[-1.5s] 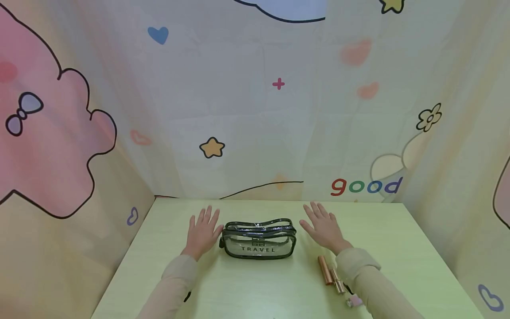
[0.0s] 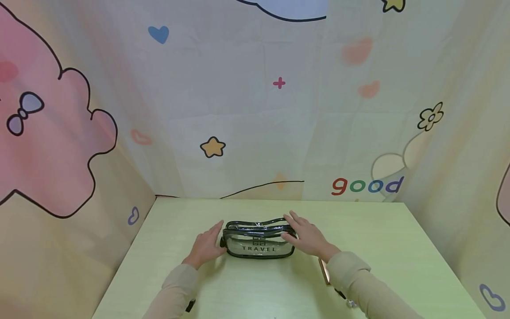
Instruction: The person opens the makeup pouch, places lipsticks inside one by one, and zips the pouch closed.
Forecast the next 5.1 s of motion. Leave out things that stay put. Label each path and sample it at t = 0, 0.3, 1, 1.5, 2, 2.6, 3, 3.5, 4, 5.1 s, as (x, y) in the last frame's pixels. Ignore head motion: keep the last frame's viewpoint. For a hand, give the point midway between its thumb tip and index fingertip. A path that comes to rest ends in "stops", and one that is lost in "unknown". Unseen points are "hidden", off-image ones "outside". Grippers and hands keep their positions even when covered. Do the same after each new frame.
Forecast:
clear TRAVEL makeup pouch with black trim: (258, 239) (258, 239) (260, 239) (261, 239) (262, 239) (267, 238) (270, 238) (271, 237) (272, 238) (276, 238)
left hand: (229, 229) (232, 229) (232, 230) (233, 230) (235, 230) (239, 229) (244, 228) (245, 227) (247, 226) (252, 226)
right hand: (284, 221) (283, 220) (286, 221) (289, 221) (292, 220) (298, 221) (303, 221) stops

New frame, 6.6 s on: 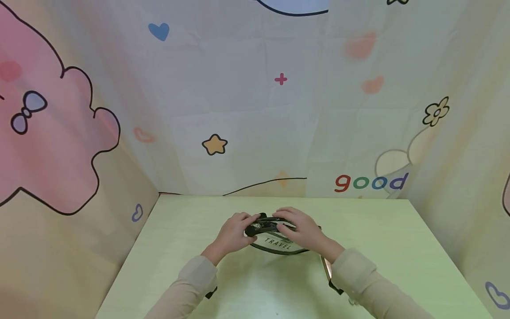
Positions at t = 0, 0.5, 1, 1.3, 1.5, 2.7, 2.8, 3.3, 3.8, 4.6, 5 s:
right hand: (276, 217) (269, 220) (266, 222) (266, 222) (266, 223) (266, 226) (266, 227) (266, 228) (268, 227) (267, 222) (267, 221)

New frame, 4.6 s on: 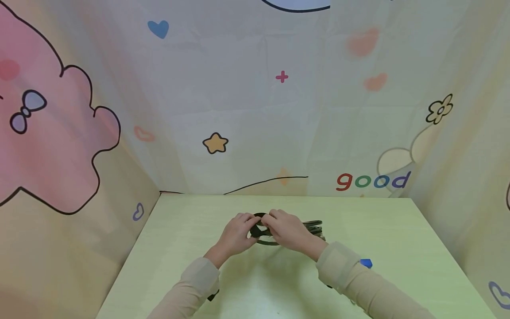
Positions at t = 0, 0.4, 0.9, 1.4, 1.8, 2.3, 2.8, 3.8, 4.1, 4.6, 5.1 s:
clear TRAVEL makeup pouch with black trim: (287, 230) (286, 231) (285, 237) (283, 237) (282, 237) (280, 237) (279, 237) (291, 236) stops
left hand: (261, 223) (260, 224) (258, 228) (255, 229) (254, 229) (251, 231) (250, 232) (263, 227) (268, 228) (266, 229) (265, 225)

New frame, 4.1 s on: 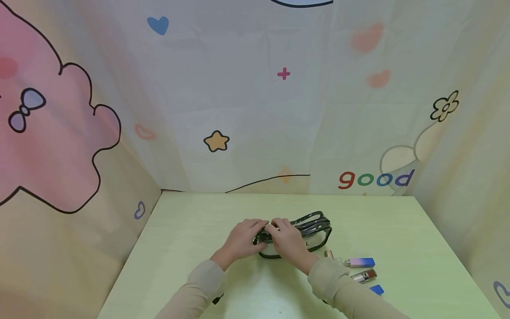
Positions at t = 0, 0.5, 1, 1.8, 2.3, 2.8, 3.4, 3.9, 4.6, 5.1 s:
left hand: (270, 227) (268, 228) (267, 224) (267, 224) (267, 223) (264, 222) (263, 223) (262, 223) (257, 223) (256, 223)
right hand: (271, 225) (267, 225) (270, 224) (272, 226) (275, 227) (282, 226) (297, 224) (304, 220) (319, 223) (319, 223)

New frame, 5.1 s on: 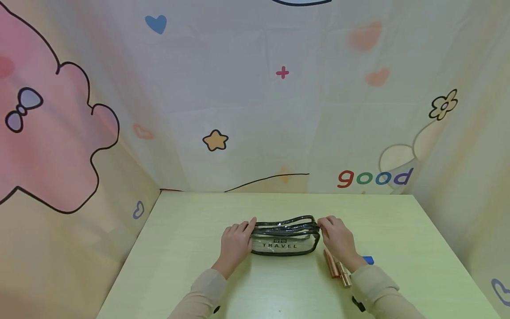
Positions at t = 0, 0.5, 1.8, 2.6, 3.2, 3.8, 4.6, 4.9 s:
left hand: (256, 222) (263, 223) (273, 223) (275, 226) stops

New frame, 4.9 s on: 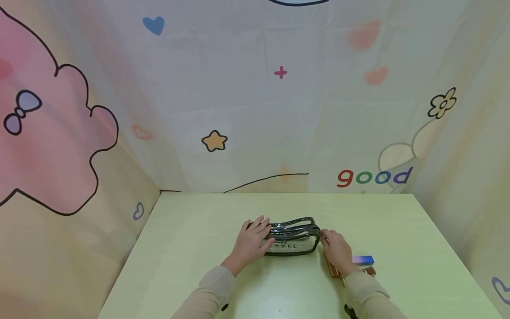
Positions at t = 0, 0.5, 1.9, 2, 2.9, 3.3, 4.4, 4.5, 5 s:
right hand: (318, 232) (320, 224) (306, 211) stops

